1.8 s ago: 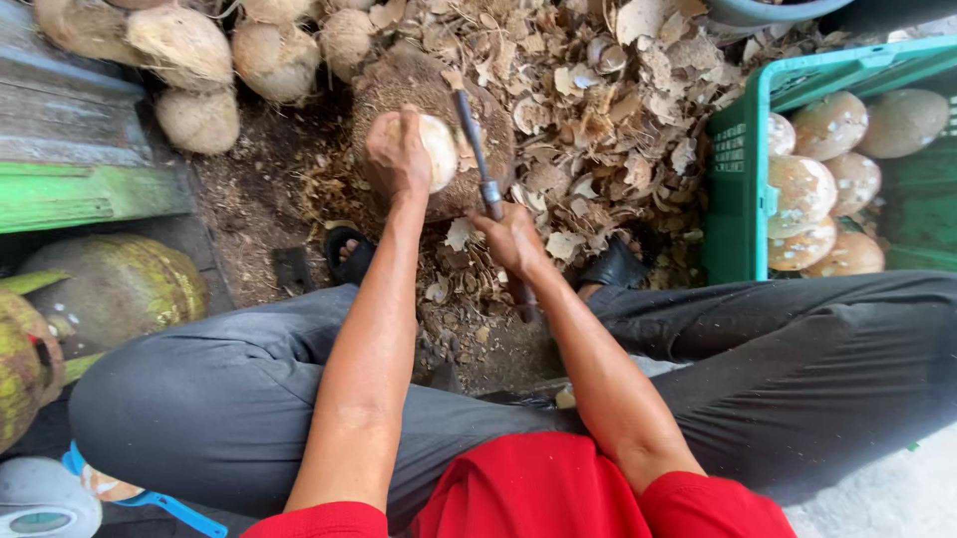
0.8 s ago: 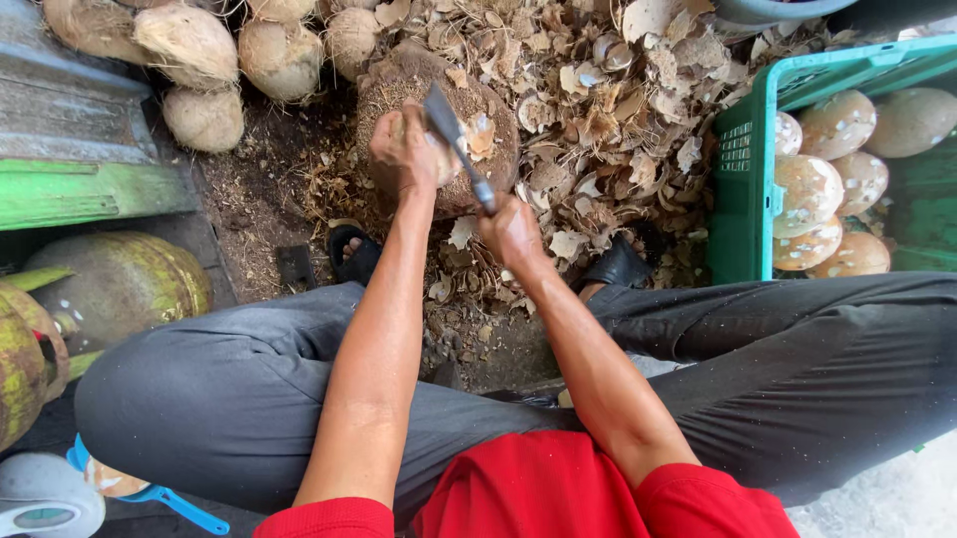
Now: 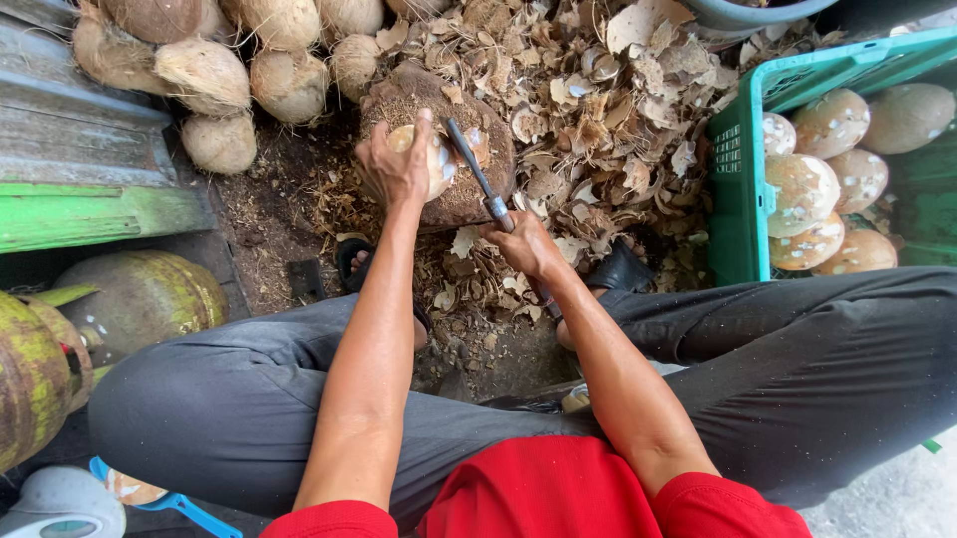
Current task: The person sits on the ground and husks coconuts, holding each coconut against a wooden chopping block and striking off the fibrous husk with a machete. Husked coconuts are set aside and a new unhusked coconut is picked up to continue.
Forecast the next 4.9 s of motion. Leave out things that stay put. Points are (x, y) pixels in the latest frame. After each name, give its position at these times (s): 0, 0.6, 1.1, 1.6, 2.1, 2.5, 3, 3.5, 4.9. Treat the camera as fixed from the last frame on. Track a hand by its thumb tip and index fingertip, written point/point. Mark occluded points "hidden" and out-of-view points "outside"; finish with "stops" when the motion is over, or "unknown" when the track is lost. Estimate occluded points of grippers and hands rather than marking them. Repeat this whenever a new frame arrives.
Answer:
pale peeled coconut: (417, 163) (429, 159) (434, 163) (438, 163) (422, 167) (368, 148) (542, 135) (951, 50) (852, 119)
wooden-handled machete: (496, 208) (489, 199) (504, 199) (496, 194) (501, 183) (469, 199) (482, 200) stops
left hand: (419, 123)/(381, 125) (412, 122)/(422, 135) (424, 130)/(428, 136) (428, 130)/(424, 131) (446, 153)/(394, 129) (339, 137)/(353, 115) (512, 111)/(509, 81) (330, 11)/outside (251, 169)/(212, 145)
right hand: (483, 232)/(500, 240) (473, 213)/(481, 229) (494, 217)/(499, 233) (489, 217)/(494, 232) (488, 205)/(505, 221) (472, 224)/(491, 208) (522, 159)/(562, 86) (902, 107)/outside (865, 110)/(912, 72)

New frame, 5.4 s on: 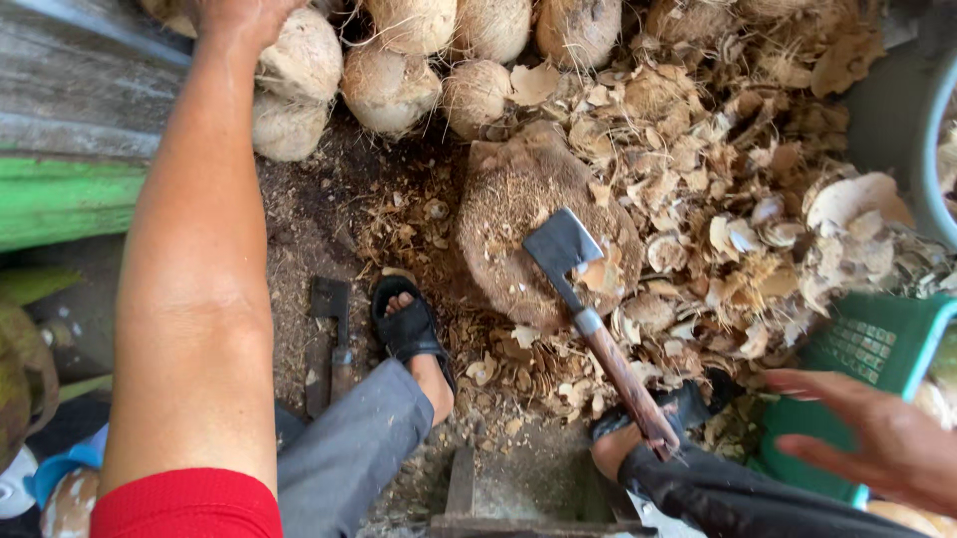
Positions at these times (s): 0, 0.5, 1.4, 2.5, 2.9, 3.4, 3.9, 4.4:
wooden-handled machete: (588, 321) (588, 321) (750, 305) (591, 287) (598, 287) (676, 287) (627, 269) (667, 252)
brown fibrous coconut: hidden (338, 28) (511, 188) (514, 203) (519, 225) (489, 202) (498, 201) (497, 208)
right hand: (775, 445)/(767, 376) (591, 388)/(610, 328) (679, 278)/(689, 261) (550, 285)/(559, 300) (570, 292)/(573, 299) (624, 282)/(625, 295) (581, 277)/(583, 295) (620, 255)/(622, 274)

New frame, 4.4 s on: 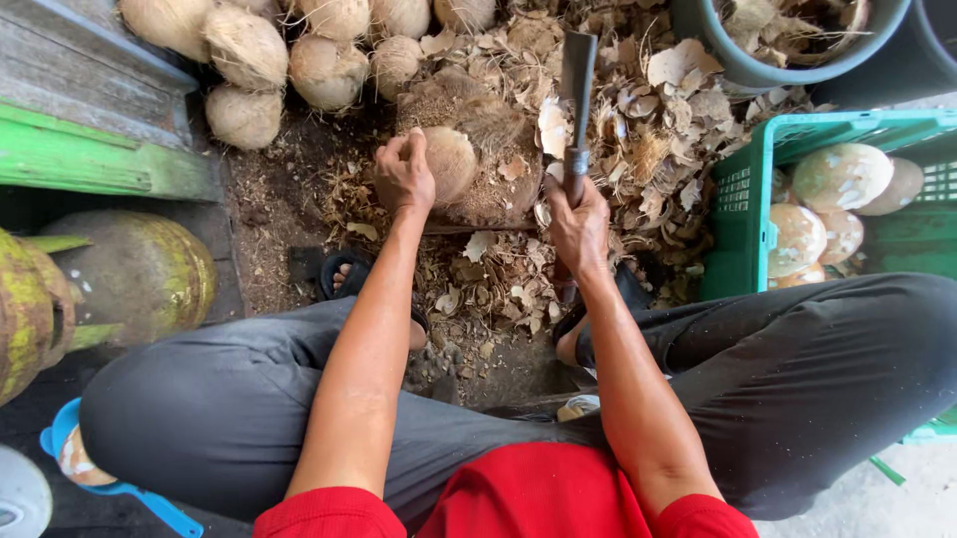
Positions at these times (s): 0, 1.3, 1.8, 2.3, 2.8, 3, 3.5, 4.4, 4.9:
wooden-handled machete: (576, 161) (558, 182) (558, 182) (558, 182) (556, 178) (557, 174) (560, 166) (550, 157) (572, 161)
brown fibrous coconut: (437, 164) (456, 158) (445, 129) (452, 147) (443, 160) (440, 156) (439, 155) (450, 148) (456, 154)
tuft of coconut husk: hidden (489, 197) (451, 338) hidden hidden hidden hidden hidden hidden
left hand: (414, 130)/(417, 154) (477, 128)/(465, 121) (438, 85)/(448, 112) (476, 114)/(448, 113) (441, 122)/(422, 131) (450, 126)/(424, 118) (449, 118)/(393, 125) (468, 111)/(428, 117) (454, 111)/(435, 126)
right hand: (548, 185)/(555, 204) (492, 201)/(489, 204) (472, 343)/(469, 333) unknown

